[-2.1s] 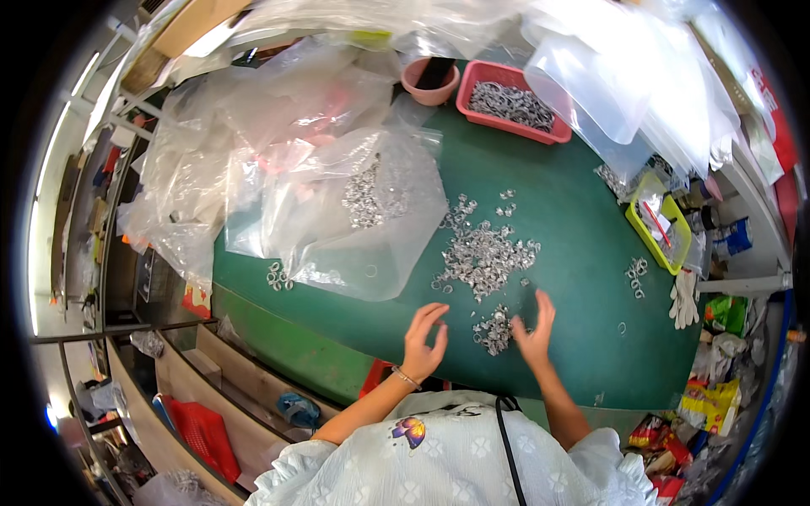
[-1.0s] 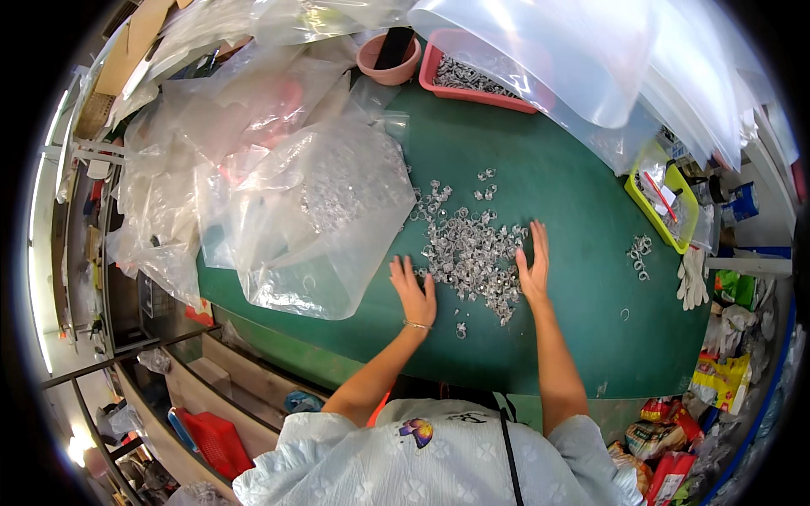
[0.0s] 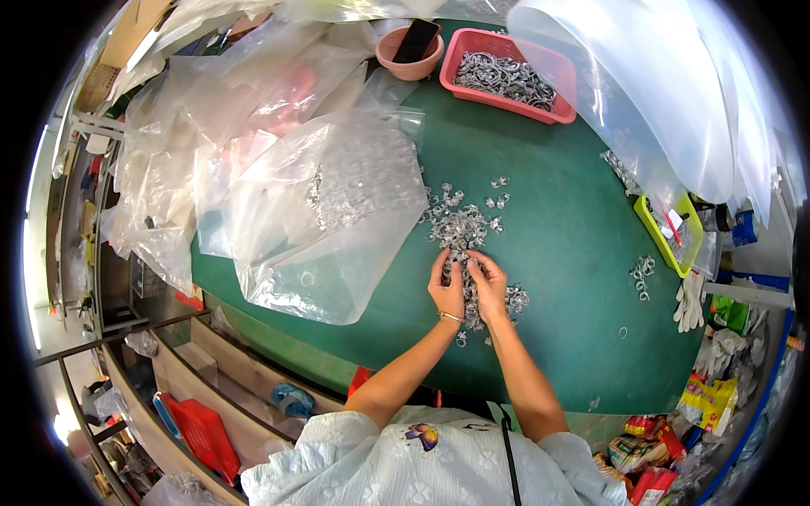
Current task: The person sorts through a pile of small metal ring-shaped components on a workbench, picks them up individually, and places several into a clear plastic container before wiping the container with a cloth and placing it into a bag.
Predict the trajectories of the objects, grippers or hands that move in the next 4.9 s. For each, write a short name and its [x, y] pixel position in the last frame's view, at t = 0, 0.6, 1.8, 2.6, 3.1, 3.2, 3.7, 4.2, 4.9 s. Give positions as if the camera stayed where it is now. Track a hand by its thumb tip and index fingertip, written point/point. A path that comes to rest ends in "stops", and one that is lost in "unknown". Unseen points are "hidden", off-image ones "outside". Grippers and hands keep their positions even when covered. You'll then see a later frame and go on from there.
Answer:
pile of small metal rings: [463, 268] [385, 263] [486, 302] [486, 302] [485, 300] [485, 298] [479, 298] [456, 293] [328, 204]
left hand: [454, 264]/[446, 250] [388, 265]/[353, 242] [437, 364]/[436, 336] [465, 346]/[451, 296] [485, 320]/[479, 281] [482, 310]/[474, 280] [472, 294]/[467, 277] [445, 284]/[446, 271] [287, 187]/[294, 174]
right hand: [468, 264]/[468, 253] [402, 270]/[400, 253] [483, 391]/[482, 375] [501, 333]/[509, 330] [506, 297]/[507, 284] [507, 293]/[507, 281] [491, 287]/[494, 274] [470, 284]/[467, 275] [325, 202]/[333, 178]

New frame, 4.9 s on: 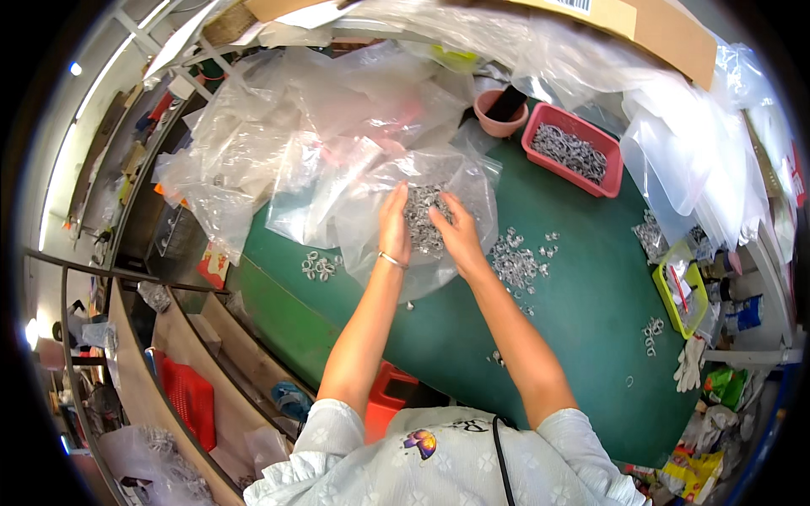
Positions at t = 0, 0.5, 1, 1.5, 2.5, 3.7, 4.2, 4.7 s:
pile of small metal rings: [424, 215] [516, 265] [516, 265] [510, 270] [513, 295] [517, 312] [513, 331] [520, 318]
left hand: [404, 188]/[405, 181] [419, 330]/[413, 314] [480, 291]/[476, 268] [494, 282]/[491, 260] [507, 297]/[506, 272] [514, 309]/[515, 284] [505, 322]/[510, 300] [511, 326]/[508, 302]
right hand: [431, 211]/[437, 195] [550, 299]/[561, 284] [536, 252]/[543, 236] [495, 227]/[495, 210] [521, 281]/[518, 277] [531, 290]/[527, 281] [524, 301]/[526, 292] [533, 304]/[529, 295]

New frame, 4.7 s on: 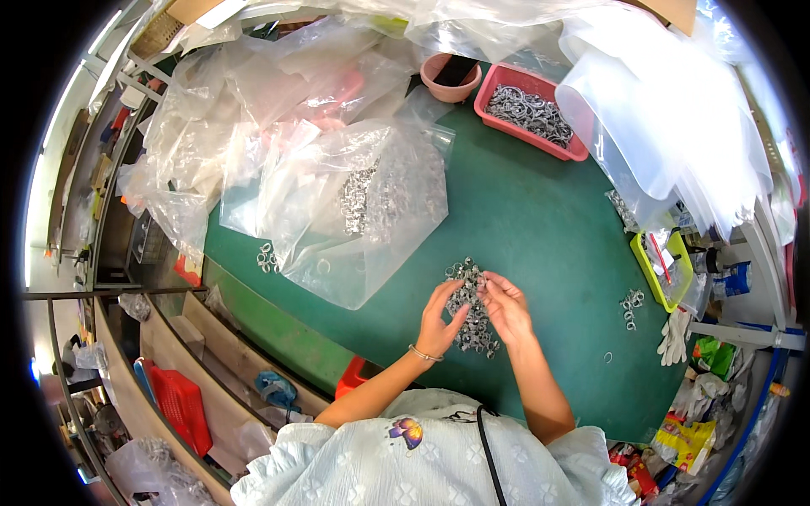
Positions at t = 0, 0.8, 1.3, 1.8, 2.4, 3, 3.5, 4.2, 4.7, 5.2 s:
pile of small metal rings: [472, 310] [472, 310] [472, 310] [472, 310] [472, 310] [472, 310] [472, 310] [472, 310] [476, 293] [466, 283]
single metal ring component: [482, 283] [488, 325] [494, 335] [501, 336] [508, 340] [514, 346] [525, 310] hidden hidden hidden
left hand: [467, 309]/[461, 284] [481, 333]/[485, 317] [487, 342]/[490, 332] [495, 340]/[494, 335] [500, 348]/[502, 337] [489, 348]/[494, 338] [479, 357]/[485, 343] [446, 321]/[424, 292] [477, 304]/[454, 277] [475, 295]/[454, 271]
right hand: [490, 283]/[485, 274] [493, 333]/[491, 317] [499, 342]/[500, 329] [512, 342]/[507, 337] [513, 344]/[507, 342] [520, 348]/[515, 347] [529, 308]/[524, 308] [508, 330]/[513, 317] [492, 290]/[498, 277] [485, 292]/[484, 285]

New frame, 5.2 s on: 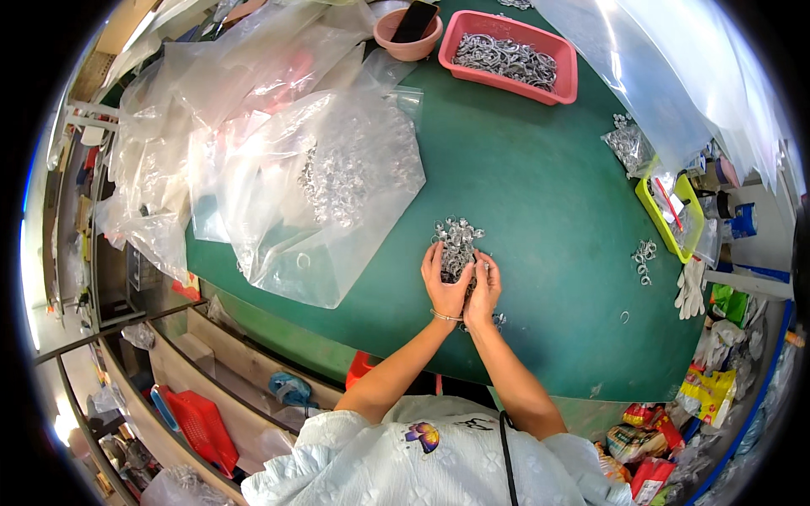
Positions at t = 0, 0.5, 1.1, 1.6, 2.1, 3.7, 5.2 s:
pile of small metal rings: [457, 257] [453, 251] [419, 284] [294, 183] [466, 308] [465, 303] [331, 276]
left hand: [470, 266]/[444, 244] [460, 261]/[445, 248] [428, 267]/[422, 251] [297, 157]/[296, 144] [430, 308]/[424, 279] [450, 302]/[450, 271] [350, 251]/[331, 240]
right hand: [481, 262]/[479, 254] [470, 256]/[468, 249] [432, 281]/[426, 265] [301, 174]/[302, 153] [484, 332]/[518, 300] [466, 330]/[489, 301] [365, 256]/[352, 251]

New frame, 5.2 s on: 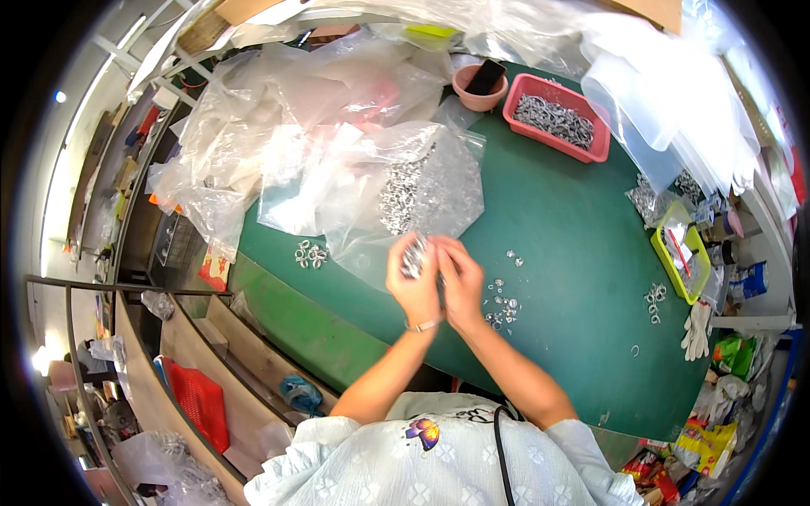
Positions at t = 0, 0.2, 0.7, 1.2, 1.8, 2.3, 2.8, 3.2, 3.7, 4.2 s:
pile of small metal rings: [415, 258] [402, 197] [492, 325] [488, 327] [469, 322] [464, 327] [465, 327] [462, 335] [464, 331] [403, 269]
left hand: [429, 245]/[413, 235] [391, 165]/[385, 160] [471, 317]/[462, 288] [494, 346]/[499, 336] [469, 308]/[469, 302] [464, 310]/[474, 311] [464, 312]/[473, 313] [461, 320]/[469, 321] [461, 309]/[476, 317] [382, 245]/[391, 242]
right hand: [440, 251]/[429, 246] [410, 171]/[401, 165] [514, 304]/[514, 288] [507, 300]/[509, 293] [499, 296]/[498, 289] [500, 299]/[503, 289] [511, 281]/[518, 268] [510, 261]/[513, 254] [479, 322]/[477, 313] [525, 328]/[530, 316]

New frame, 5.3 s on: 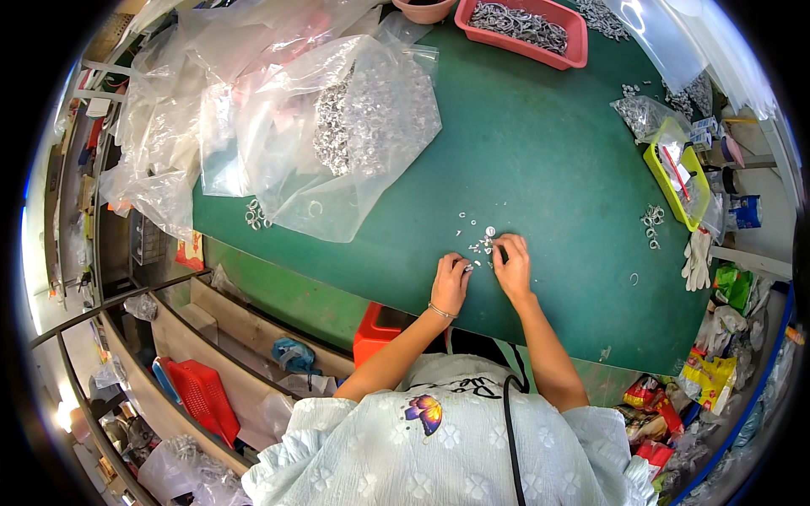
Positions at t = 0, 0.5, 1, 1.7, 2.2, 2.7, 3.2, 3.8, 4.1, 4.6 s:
small metal scraps: [481, 247] [481, 247] [481, 247] [481, 247] [481, 247] [467, 253] [457, 263] [438, 333] [438, 341] [416, 355]
left hand: [469, 273]/[467, 259] [465, 270]/[469, 261] [447, 247]/[450, 244] [457, 261]/[463, 261] [461, 275]/[475, 285] [456, 338]/[467, 339] [457, 302]/[484, 315] [445, 307]/[468, 312] [455, 309]/[471, 313] [420, 329]/[430, 339]
right hand: [498, 248]/[500, 242] [505, 248]/[504, 242] [487, 253]/[488, 245] [510, 255]/[510, 250] [460, 304]/[458, 300] [468, 239]/[467, 213] [465, 267]/[457, 241] [453, 343]/[441, 326] [452, 357]/[440, 348] [535, 269]/[529, 263]

